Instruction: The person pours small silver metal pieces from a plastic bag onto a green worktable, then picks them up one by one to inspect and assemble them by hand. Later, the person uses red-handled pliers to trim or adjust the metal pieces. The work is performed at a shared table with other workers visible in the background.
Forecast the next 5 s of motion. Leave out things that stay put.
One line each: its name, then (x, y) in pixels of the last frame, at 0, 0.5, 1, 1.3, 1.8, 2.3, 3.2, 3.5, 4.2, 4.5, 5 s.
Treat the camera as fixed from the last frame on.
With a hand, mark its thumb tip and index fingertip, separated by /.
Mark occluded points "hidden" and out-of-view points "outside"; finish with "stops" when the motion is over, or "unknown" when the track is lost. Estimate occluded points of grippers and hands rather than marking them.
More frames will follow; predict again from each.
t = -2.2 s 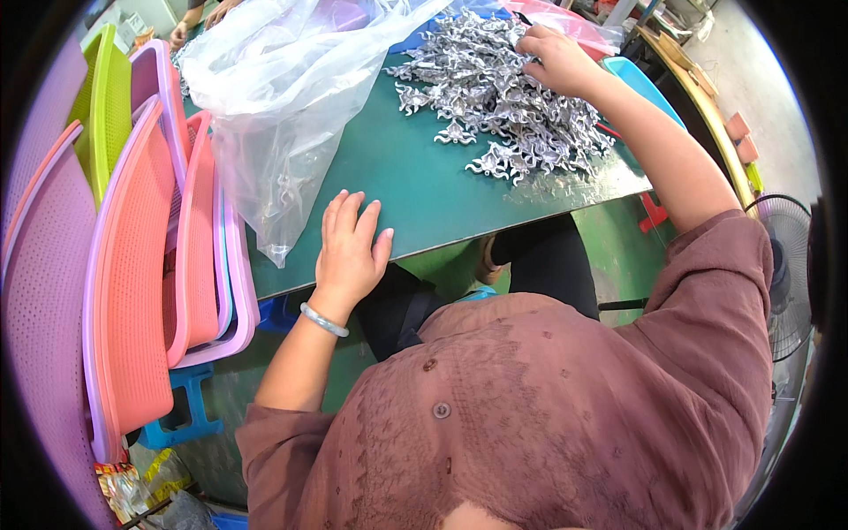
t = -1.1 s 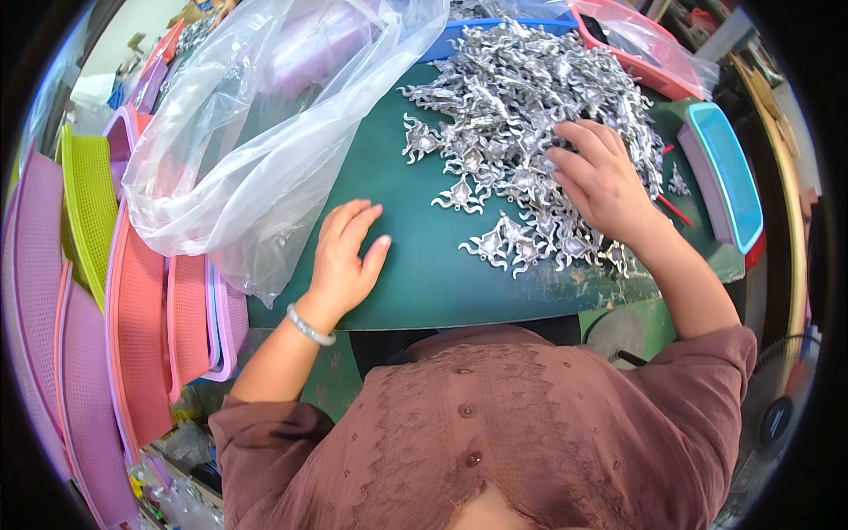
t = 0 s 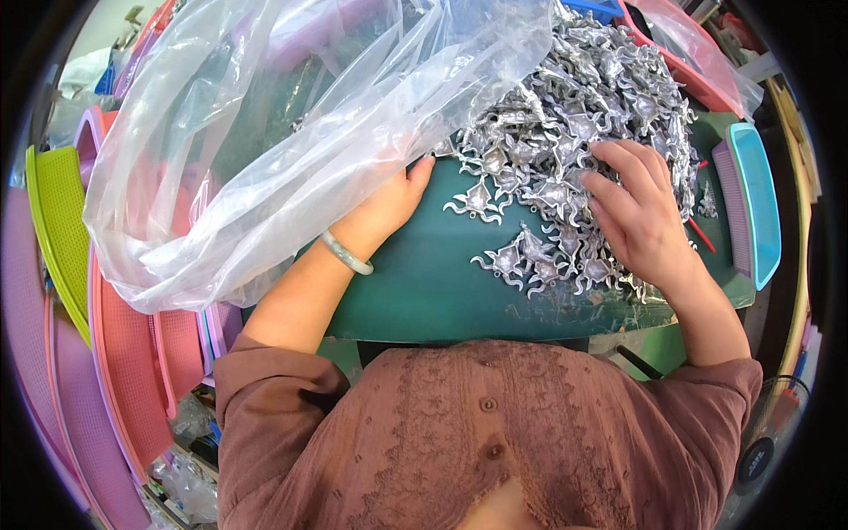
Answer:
silver horned metal piece: (444, 144) (415, 176) (450, 263) (429, 288) (431, 291) (421, 290) (429, 355) (480, 391) (537, 391) (541, 388) (467, 334)
red-handled pliers: (694, 220) (694, 220) (694, 220) (699, 206) (723, 254) (779, 205) (471, 286) (513, 306) (534, 332) (537, 361) (599, 296)
left hand: (426, 160)/(420, 141) (401, 186)/(393, 162) (422, 252)/(438, 212) (402, 278)/(424, 237) (403, 279)/(430, 244) (398, 279)/(415, 229) (396, 336)/(415, 297) (439, 369)/(454, 323) (496, 372)/(519, 329) (513, 364)/(529, 332) (437, 315)/(460, 294)
right hand: (604, 200)/(597, 178) (608, 260)/(605, 243) (699, 228)/(701, 215) (705, 220)/(706, 215) (745, 228)/(745, 223) (800, 221)/(787, 211) (582, 313)/(564, 274) (611, 346)/(596, 303) (500, 430)/(661, 420) (500, 427)/(709, 414) (539, 364)/(616, 252)

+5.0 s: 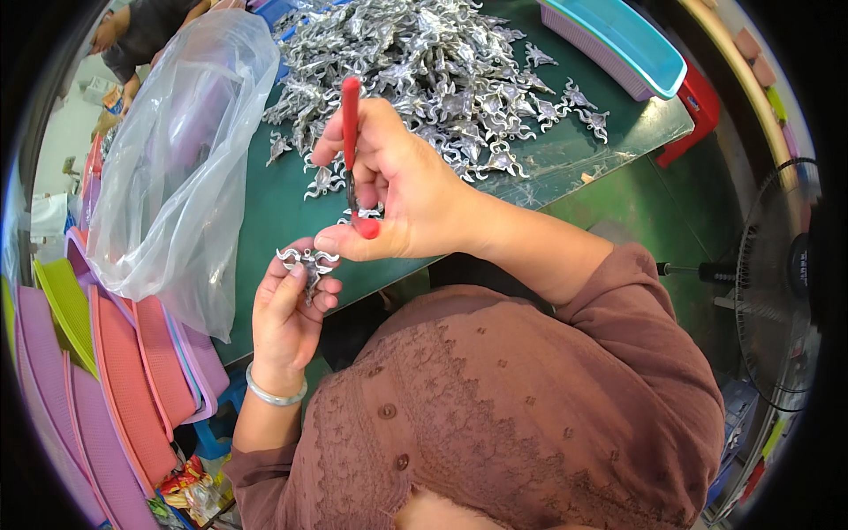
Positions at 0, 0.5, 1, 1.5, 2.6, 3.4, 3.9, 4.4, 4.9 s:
silver horned metal piece: (309, 265) (280, 303) (267, 394) (272, 423) (274, 436) stops
red-handled pliers: (354, 172) (296, 263) (265, 391) (264, 429) (270, 441) stops
left hand: (291, 264)/(310, 246) (259, 313)/(273, 276) (258, 406)/(258, 383) (267, 432)/(264, 414) (269, 445)/(268, 430) stops
right hand: (335, 248)/(330, 135) (318, 319)/(273, 213) (298, 420)/(235, 379) (294, 446)/(235, 427) (297, 456)/(248, 443) stops

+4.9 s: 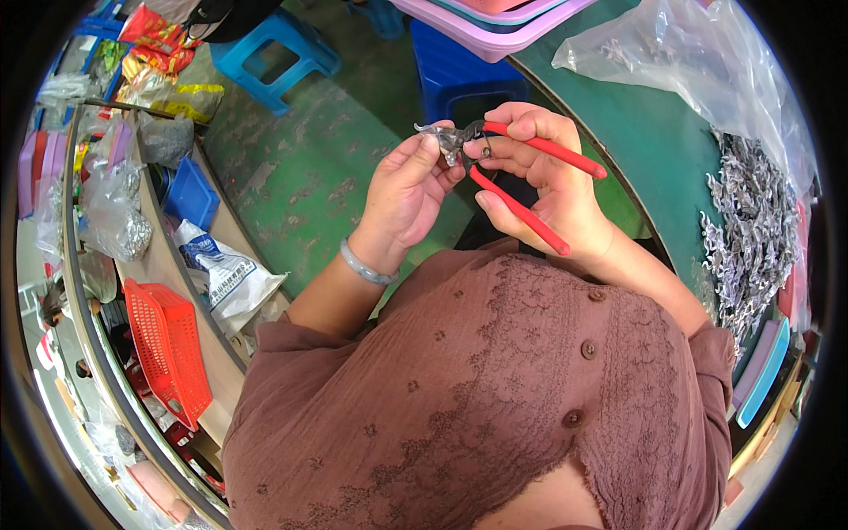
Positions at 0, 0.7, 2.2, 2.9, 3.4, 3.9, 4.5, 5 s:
silver horned metal piece: (448, 140) (445, 142) (446, 140) (439, 145) (435, 143) (436, 147) (406, 151) (709, 210)
red-handled pliers: (507, 159) (514, 156) (516, 155) (512, 159) (506, 159) (515, 154) (700, 252) (732, 382)
left hand: (426, 137)/(451, 125) (428, 137)/(447, 128) (431, 136)/(447, 123) (423, 139)/(443, 128) (418, 139)/(437, 126) (415, 142)/(435, 127) (408, 154)/(419, 142) (716, 200)/(714, 198)
right hand: (483, 205)/(512, 128) (496, 197)/(517, 118) (499, 201)/(522, 115) (500, 205)/(516, 123) (489, 207)/(508, 128) (509, 199)/(517, 118) (686, 289)/(716, 238) (735, 384)/(746, 363)

